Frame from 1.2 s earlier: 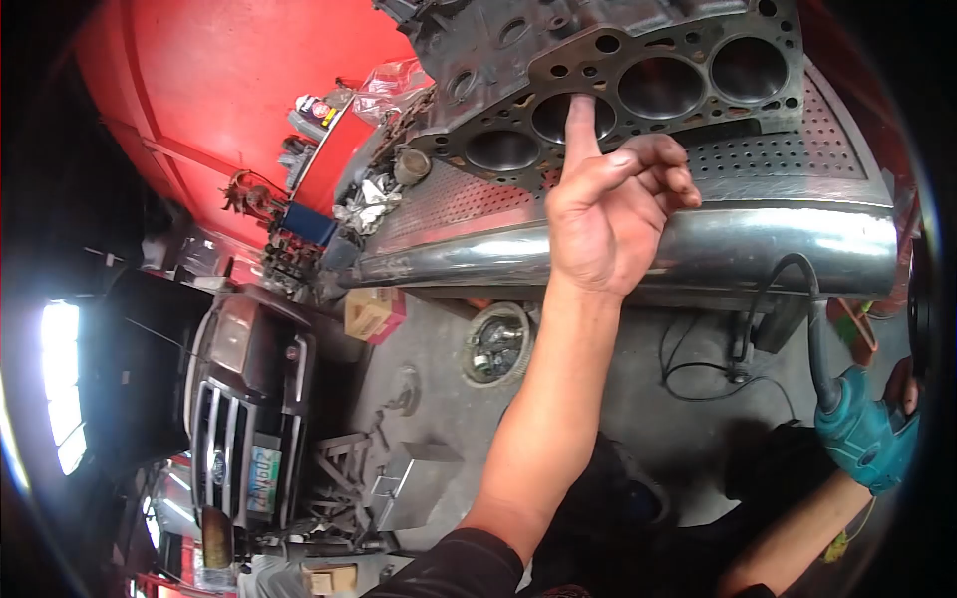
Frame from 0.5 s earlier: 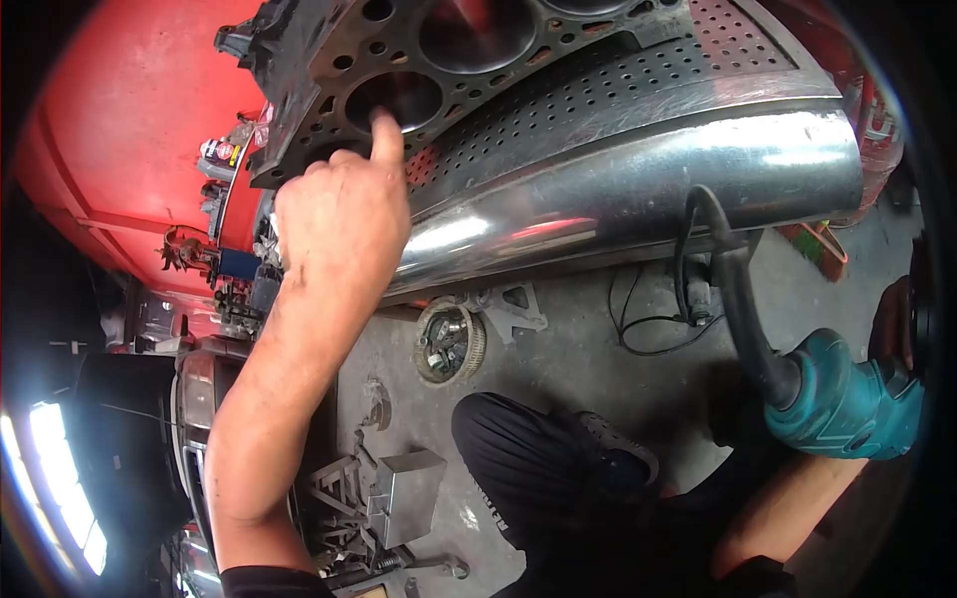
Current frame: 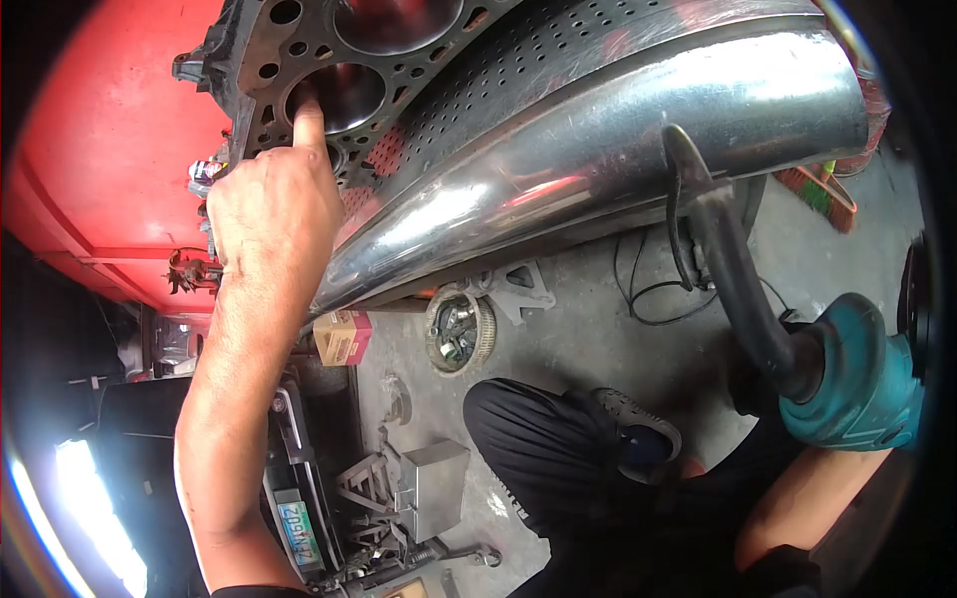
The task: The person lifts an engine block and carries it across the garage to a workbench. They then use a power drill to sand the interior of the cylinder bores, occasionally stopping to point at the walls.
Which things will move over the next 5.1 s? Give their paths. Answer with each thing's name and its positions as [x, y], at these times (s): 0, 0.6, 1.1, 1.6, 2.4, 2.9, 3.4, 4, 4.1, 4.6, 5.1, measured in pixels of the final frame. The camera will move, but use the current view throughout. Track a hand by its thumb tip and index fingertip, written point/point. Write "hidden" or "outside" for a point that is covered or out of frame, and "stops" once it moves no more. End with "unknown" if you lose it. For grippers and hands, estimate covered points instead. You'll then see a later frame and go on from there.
teal power drill with sanding attachment: [870, 386] [895, 393] hidden hidden hidden hidden hidden hidden hidden [419, 435] [378, 381]
left hand: [313, 173]/[296, 115] [327, 203]/[319, 122] [378, 221]/[343, 119] [342, 132]/[348, 70] [347, 138]/[342, 74] [349, 122]/[347, 74] [364, 216]/[331, 166] [341, 213]/[325, 164] [326, 265]/[323, 256] [465, 491]/[386, 440] [424, 430]/[379, 400]

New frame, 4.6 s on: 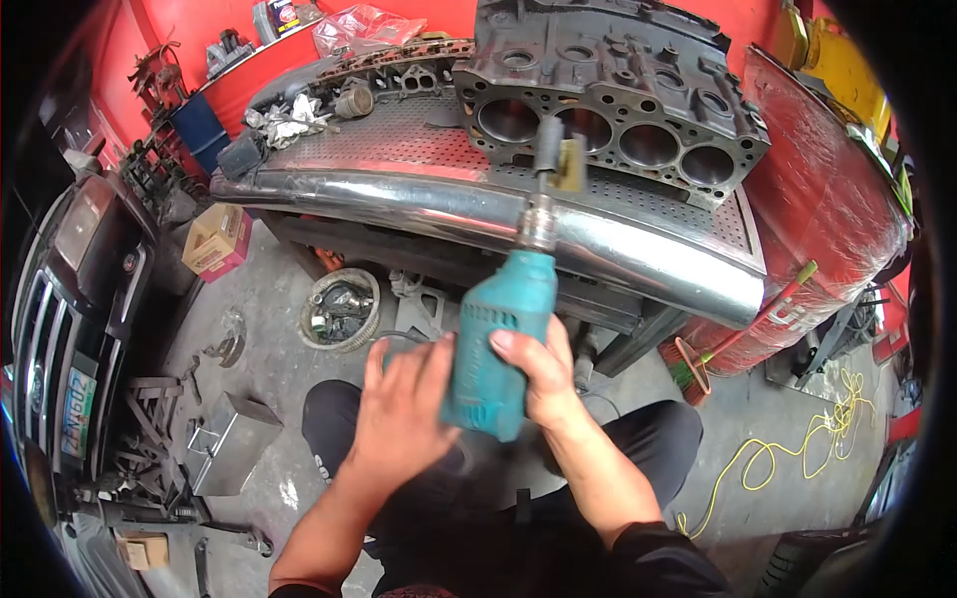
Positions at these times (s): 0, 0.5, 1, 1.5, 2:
teal power drill with sanding attachment: [501, 336] [460, 286] [464, 245] [476, 202] [482, 180]
left hand: [453, 416]/[445, 334] [421, 353]/[409, 305] [427, 314]/[419, 283] [457, 266]/[438, 244] [464, 240]/[448, 219]
right hand: [503, 334]/[491, 298] [451, 250]/[443, 252] [461, 222]/[444, 224] [452, 258]/[455, 220] [475, 220]/[471, 194]

